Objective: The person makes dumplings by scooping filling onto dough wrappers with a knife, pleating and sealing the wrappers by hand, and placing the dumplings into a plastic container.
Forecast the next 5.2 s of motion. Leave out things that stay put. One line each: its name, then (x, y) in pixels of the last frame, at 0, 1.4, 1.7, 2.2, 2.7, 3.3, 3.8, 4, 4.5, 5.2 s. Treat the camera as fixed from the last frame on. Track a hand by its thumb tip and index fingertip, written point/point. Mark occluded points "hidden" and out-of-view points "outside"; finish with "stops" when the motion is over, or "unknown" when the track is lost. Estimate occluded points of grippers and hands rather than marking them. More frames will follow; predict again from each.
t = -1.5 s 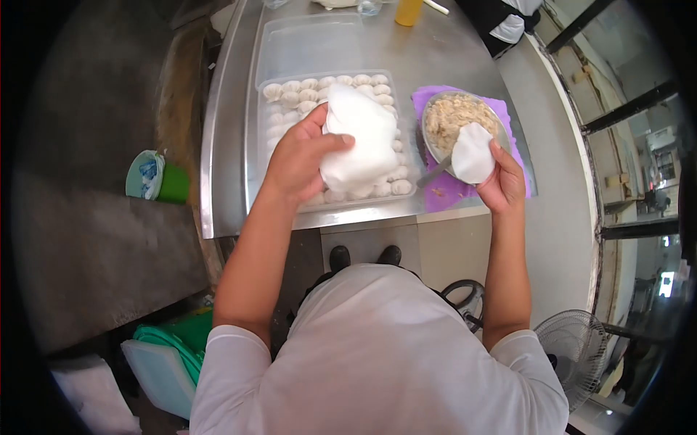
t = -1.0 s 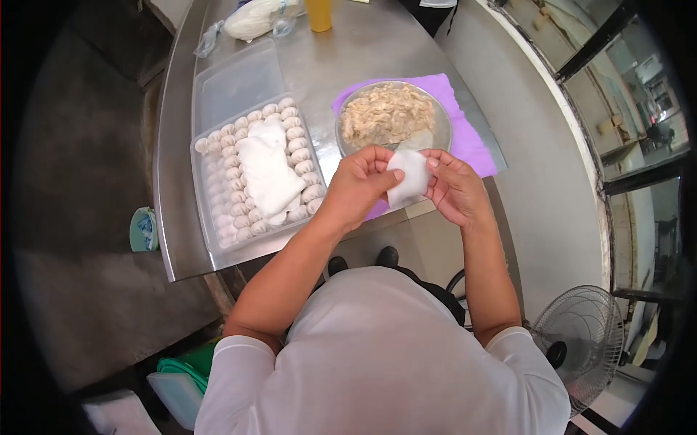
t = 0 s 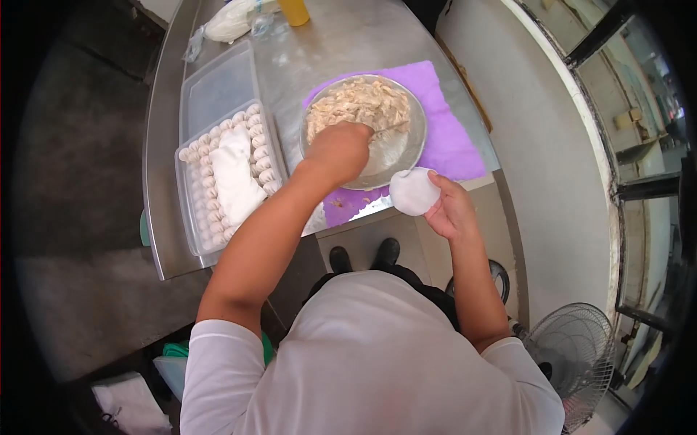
metal knife: (381, 132) (367, 176) (400, 179) (377, 177) (394, 199) (354, 157) (337, 168) stops
white dumpling wrapper: (414, 190) (427, 170) (430, 164) (423, 177) (422, 183) (397, 185) (328, 204) (287, 228) (197, 306) (181, 336)
left hand: (350, 146)/(367, 133) (345, 194)/(353, 182) (367, 204)/(380, 187) (349, 197)/(363, 183) (353, 212)/(374, 196) (346, 176)/(344, 161) (306, 219)/(317, 191) (296, 272)/(295, 221) (216, 315)/(195, 291) (194, 352)/(180, 326)
right hand: (433, 172)/(415, 170) (443, 154)/(426, 151) (448, 148)/(427, 145) (446, 158)/(422, 157) (448, 161)/(420, 162) (419, 165)/(399, 161) (349, 219)/(340, 185) (308, 252)/(298, 212) (215, 312)/(203, 279) (191, 338)/(183, 329)

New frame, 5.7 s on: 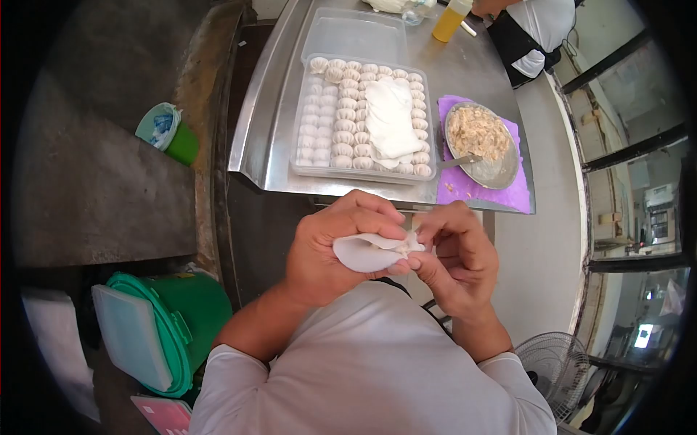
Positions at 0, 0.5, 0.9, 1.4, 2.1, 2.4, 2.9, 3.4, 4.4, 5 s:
white dumpling wrapper: (376, 250) (380, 241) (399, 229) (436, 223) (505, 200) (504, 195) (433, 148) (381, 129) (321, 69) (320, 71)
left hand: (407, 277)/(400, 234) (410, 262)/(401, 222) (416, 249)/(413, 214) (440, 242)/(440, 213) (510, 207)/(508, 185) (510, 192)/(509, 179) (428, 136)/(442, 137) (384, 133)/(384, 108) (311, 72)/(318, 62) (312, 71)/(319, 57)
right hand: (406, 258)/(411, 237) (413, 253)/(418, 238) (424, 246)/(429, 232) (456, 229)/(461, 220) (524, 202)/(523, 193) (521, 191)/(522, 183) (454, 156)/(458, 145) (395, 114)/(400, 134) (337, 70)/(336, 64) (353, 56)/(354, 54)

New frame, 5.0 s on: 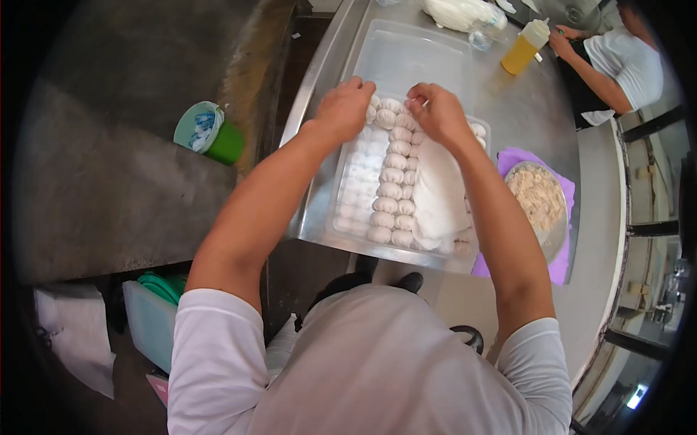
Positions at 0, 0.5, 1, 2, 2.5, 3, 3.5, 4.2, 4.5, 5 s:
metal knife: hidden hidden hidden hidden hidden (532, 229) (529, 223) (521, 249) (539, 272) (536, 273)
white dumpling wrapper: hidden hidden hidden (513, 144) (559, 264) (552, 289) (549, 285) (554, 273) (555, 270) (552, 280)
left hand: (360, 114)/(369, 96) (403, 150)/(396, 125) (369, 125)/(362, 115) (448, 149)/(441, 124) (572, 265)/(572, 252) (527, 250)/(536, 238) (528, 237)/(538, 228) (525, 262)/(530, 253) (535, 288)/(547, 279) (537, 277)/(547, 273)
right hand: (409, 104)/(411, 99) (439, 171)/(450, 165) (444, 175)/(444, 171) (534, 138)/(531, 133) (580, 262)/(565, 244) (568, 287)/(559, 278) (566, 281)/(555, 273) (570, 269)/(561, 259) (569, 267)/(560, 258) (569, 274)/(557, 266)

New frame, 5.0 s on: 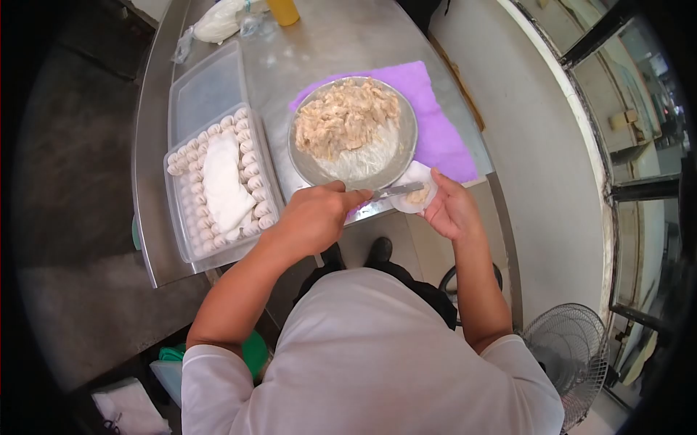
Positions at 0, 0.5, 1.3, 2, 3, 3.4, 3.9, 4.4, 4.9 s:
metal knife: (390, 192) (359, 129) (369, 165) (393, 190) (324, 177) stops
white dumpling wrapper: (414, 188) (427, 187) (426, 180) (418, 183) (330, 206) (274, 238) (183, 328) (164, 338) (164, 347)
left hand: (341, 207)/(363, 192) (325, 163)/(344, 141) (338, 179)/(352, 168) (341, 214)/(368, 195) (304, 200)/(311, 196) (251, 260)/(257, 233) (204, 353)/(179, 312) (178, 355)/(153, 334) (177, 364)/(156, 339)
right hand: (435, 167)/(412, 168) (449, 172)/(429, 169) (447, 166)/(428, 162) (441, 164)/(416, 163) (339, 229)/(329, 194) (288, 259)/(278, 232) (199, 344)/(177, 309) (183, 346)/(165, 321) (178, 352)/(169, 344)

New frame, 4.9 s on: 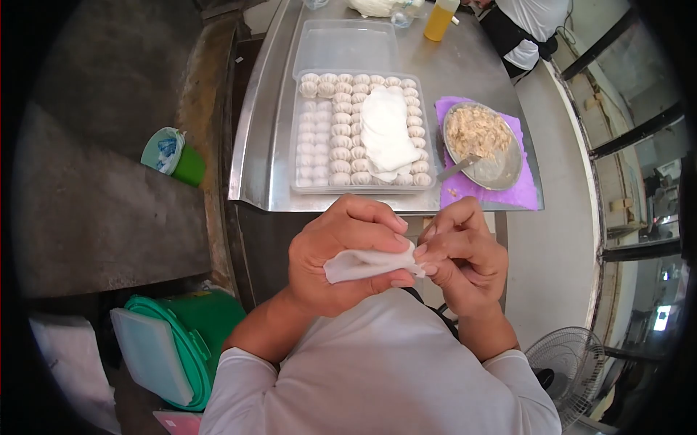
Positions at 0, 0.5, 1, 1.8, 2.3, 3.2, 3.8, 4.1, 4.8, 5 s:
white dumpling wrapper: (374, 262) (383, 269) (385, 270) (398, 261) (428, 248) (490, 218) (422, 161) (404, 148) (317, 99) (324, 104)
left hand: (409, 288)/(400, 237) (417, 298)/(413, 261) (409, 295)/(400, 253) (411, 281)/(405, 240) (441, 274)/(435, 235) (516, 214)/(517, 200) (434, 147)/(443, 137) (416, 145)/(414, 119) (316, 96)/(312, 80) (320, 101)/(324, 88)
right hand: (417, 267)/(421, 248) (418, 275)/(419, 258) (420, 275)/(417, 254) (417, 270)/(423, 249) (447, 252)/(452, 235) (523, 214)/(526, 204) (469, 164)/(464, 153) (424, 126)/(424, 144) (388, 119)/(382, 126) (392, 124)/(387, 130)

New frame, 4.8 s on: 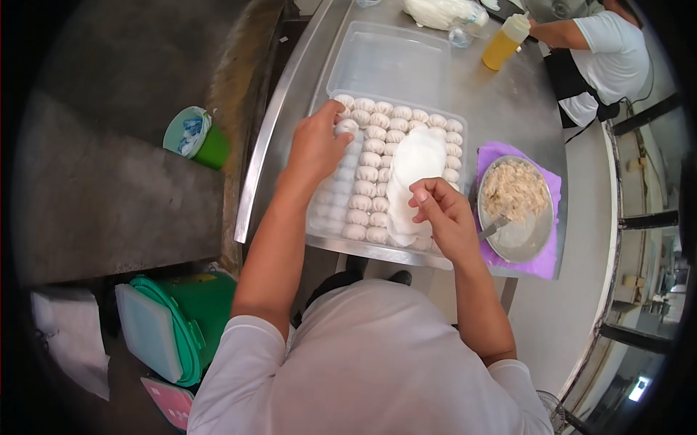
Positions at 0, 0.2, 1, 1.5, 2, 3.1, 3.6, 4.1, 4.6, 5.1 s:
metal knife: (491, 229) (491, 229) (491, 229) (491, 229) (491, 229) (529, 218) (518, 248) (526, 243) (533, 268) (532, 261)
white dumpling wrapper: hidden hidden hidden hidden (436, 151) (547, 280) (534, 280) (537, 272) (535, 267) (538, 266)
left hand: (344, 134)/(343, 114) (350, 134)/(357, 120) (353, 138)/(350, 121) (331, 137)/(329, 133) (337, 143)/(337, 137) (505, 232)/(514, 214) (494, 248)/(507, 238) (503, 243)/(514, 234) (511, 279)/(521, 268) (512, 264)/(521, 257)
right hand: (420, 190)/(411, 192) (423, 197)/(416, 198) (406, 184)/(414, 176) (417, 171)/(411, 164) (440, 148)/(442, 138) (564, 279)/(554, 268) (551, 275)/(539, 268) (552, 267)/(542, 260) (550, 262)/(539, 252) (552, 263)/(541, 251)

